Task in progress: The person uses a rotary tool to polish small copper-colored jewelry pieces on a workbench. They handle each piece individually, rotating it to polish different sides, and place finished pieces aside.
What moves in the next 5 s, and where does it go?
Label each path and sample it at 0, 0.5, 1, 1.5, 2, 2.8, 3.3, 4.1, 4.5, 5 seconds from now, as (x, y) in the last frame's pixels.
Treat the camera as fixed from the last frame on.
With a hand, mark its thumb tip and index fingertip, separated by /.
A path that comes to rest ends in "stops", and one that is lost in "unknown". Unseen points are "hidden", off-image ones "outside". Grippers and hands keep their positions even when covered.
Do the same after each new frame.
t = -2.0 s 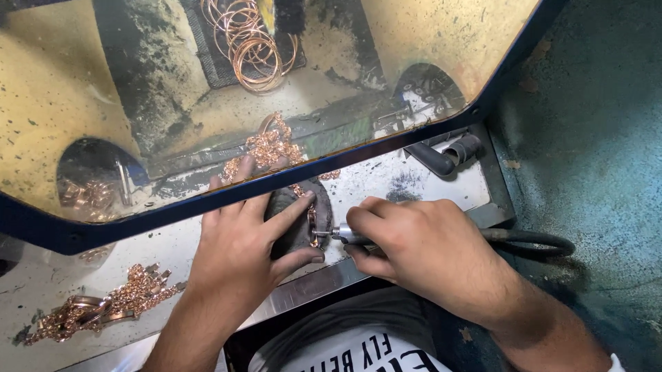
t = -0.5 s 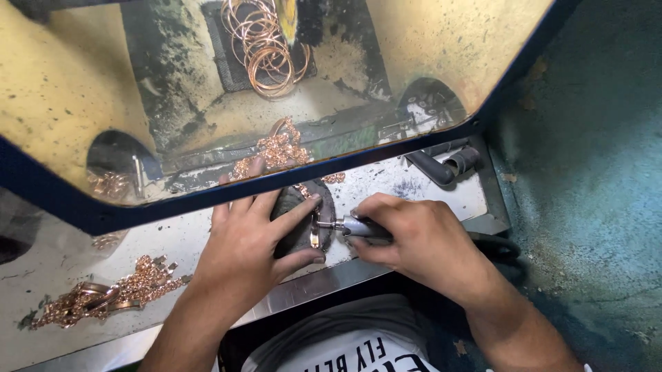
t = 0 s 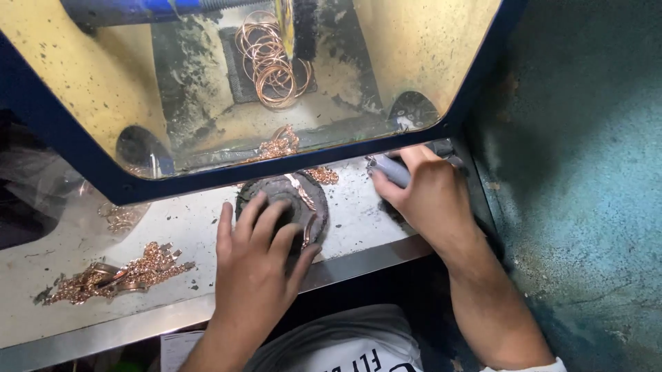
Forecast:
gray rotary tool handpiece: (393, 172) (395, 209) (377, 209) (363, 207) (349, 217) (350, 220) (350, 210) (357, 220) (354, 213) (397, 214)
copper chain bracelet with plate: (309, 224) (307, 245) (313, 219) (307, 217) stops
left hand: (317, 249)/(297, 230) (301, 238)/(315, 223) (319, 244)/(309, 202) (312, 242)/(302, 197) (311, 245)/(305, 198) (316, 248)/(304, 198) (317, 248)/(304, 197) (316, 247)/(306, 197) (317, 247)/(306, 196) (298, 211)/(309, 201)
right hand: (378, 173)/(393, 161) (377, 218)/(391, 202) (359, 223)/(370, 199) (344, 221)/(358, 198) (338, 235)/(340, 209) (343, 237)/(355, 214) (340, 227)/(351, 196) (340, 238)/(355, 213) (341, 227)/(350, 202) (380, 220)/(396, 204)

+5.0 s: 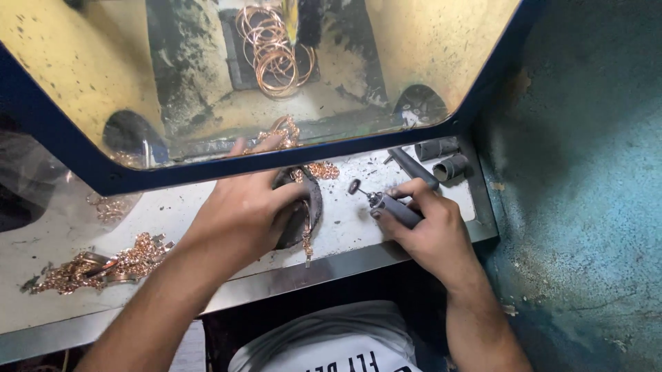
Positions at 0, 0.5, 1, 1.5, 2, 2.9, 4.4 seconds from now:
gray rotary tool handpiece: (398, 211) (396, 211) (397, 210) (393, 205) (393, 205) (370, 170) (358, 215)
copper chain bracelet with plate: (306, 217) (248, 210) (294, 202) hidden hidden hidden hidden
left hand: (295, 205)/(307, 195) (223, 219)/(211, 211) (285, 213)/(284, 199) (287, 202)/(285, 203) (285, 210)/(287, 203) (292, 205)/(293, 199) (300, 201)/(285, 208)
right hand: (380, 217)/(397, 200) (381, 217)/(397, 202) (379, 215)/(396, 200) (377, 208)/(391, 191) (373, 209)/(392, 190) (350, 170)/(381, 169) (337, 232)/(348, 206)

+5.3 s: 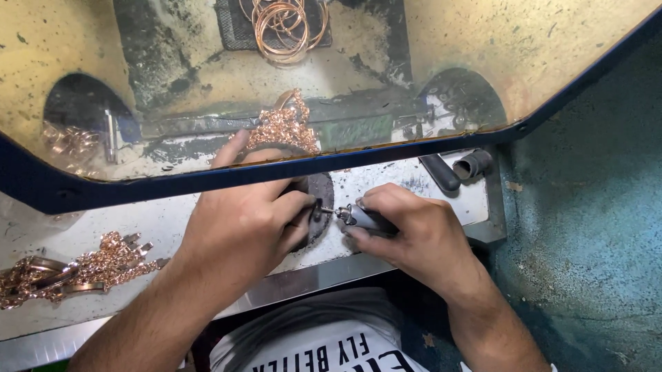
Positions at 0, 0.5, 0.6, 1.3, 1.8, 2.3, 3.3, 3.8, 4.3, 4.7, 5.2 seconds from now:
gray rotary tool handpiece: (371, 219) (369, 219) (369, 219) (413, 175) (375, 229) (372, 230) (371, 232) (375, 231) (371, 229) stops
left hand: (312, 209)/(304, 207) (309, 206)/(304, 207) (310, 208)/(303, 207) (303, 212)/(305, 208) (309, 207)/(297, 212) (311, 202)/(295, 211) (312, 203)/(292, 213) (313, 203)/(291, 215) (309, 203)/(290, 215) (309, 203)/(291, 214) (310, 206)/(304, 206)
right hand: (349, 236)/(361, 206) (350, 235)/(361, 206) (351, 234)/(364, 206) (391, 177)/(429, 185) (353, 239)/(374, 214) (350, 240)/(373, 219) (350, 241)/(372, 220) (353, 241)/(376, 221) (348, 240)/(371, 217) (349, 240)/(372, 217) (349, 237)/(371, 211)

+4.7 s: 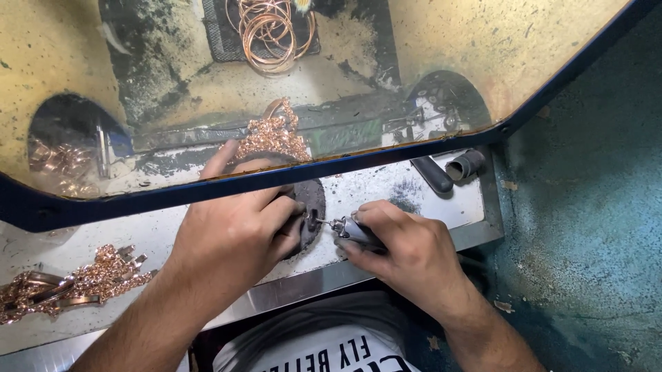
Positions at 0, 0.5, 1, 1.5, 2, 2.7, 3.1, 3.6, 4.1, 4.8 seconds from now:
gray rotary tool handpiece: (363, 232) (362, 231) (356, 233) (419, 217) (417, 220) (412, 220) stops
copper chain bracelet with plate: (305, 216) (305, 216) (304, 217) (266, 229) (250, 223) (238, 230) (75, 311) hidden hidden hidden
left hand: (299, 210)/(281, 221) (300, 213)/(294, 213) (299, 212)/(296, 213) (268, 234)/(272, 204) (228, 242)/(223, 218) (206, 247)/(204, 235) (21, 346)/(32, 332) outside (250, 166)/(258, 134) (270, 132)/(265, 115)
right hand: (341, 244)/(364, 222) (342, 241)/(362, 215) (340, 245)/(359, 220) (399, 224)/(419, 203) (393, 228)/(418, 208) (394, 228)/(413, 204) (390, 227)/(414, 204) (391, 228)/(411, 201) (387, 228)/(411, 209) (386, 232)/(412, 210)

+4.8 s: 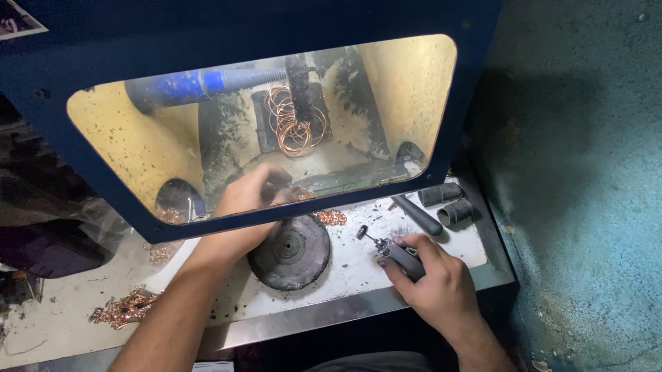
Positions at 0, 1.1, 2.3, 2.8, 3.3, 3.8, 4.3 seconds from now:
gray rotary tool handpiece: (401, 258) (402, 258) (404, 256) (404, 252) (375, 230) (365, 227) (368, 252)
copper chain bracelet with plate: (293, 194) (312, 280) (300, 255) (303, 251) stops
left hand: (288, 191)/(286, 182) (312, 289)/(308, 276) (310, 288)/(294, 237) (310, 281)/(297, 229) (311, 273)/(300, 228) (312, 271)/(302, 228) (313, 276)/(308, 228)
right hand: (381, 265)/(402, 247) (383, 265)/(402, 245) (389, 261)/(403, 240) (392, 258)/(407, 233) (364, 236)/(376, 213) (354, 231)/(368, 220) (353, 260)/(363, 236)

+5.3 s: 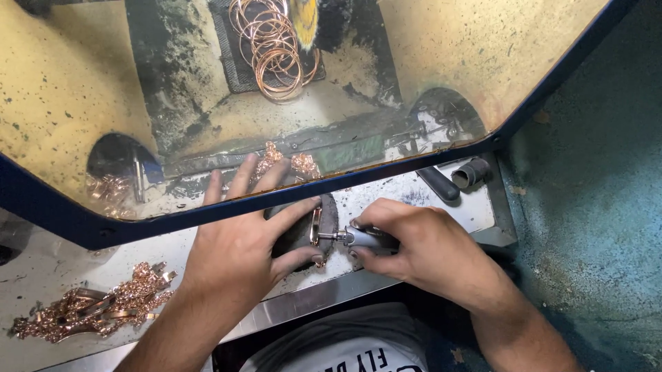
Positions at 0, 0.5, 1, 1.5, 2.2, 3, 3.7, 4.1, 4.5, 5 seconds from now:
gray rotary tool handpiece: (368, 239) (368, 234) (369, 227) (362, 228) (367, 238) (371, 225) (369, 227) (367, 233) (410, 220) (411, 222)
copper chain bracelet with plate: (316, 228) (316, 229) (316, 228) (316, 230) (319, 230) (317, 231) (317, 229) (317, 229) (315, 232) (326, 245)
left hand: (320, 257)/(317, 200) (320, 259)/(319, 197) (321, 259)/(316, 198) (322, 260)/(318, 198) (321, 260)/(319, 197) (322, 261)/(316, 200) (320, 260)/(316, 199) (318, 260)/(316, 200) (318, 269)/(306, 202) (324, 272)/(313, 265)
right hand: (359, 256)/(359, 231) (360, 251)/(366, 229) (359, 247)/(366, 222) (357, 248)/(365, 217) (362, 259)/(366, 227) (364, 241)/(363, 213) (362, 244)/(369, 218) (359, 251)/(365, 224) (395, 235)/(407, 204) (396, 233)/(410, 206)

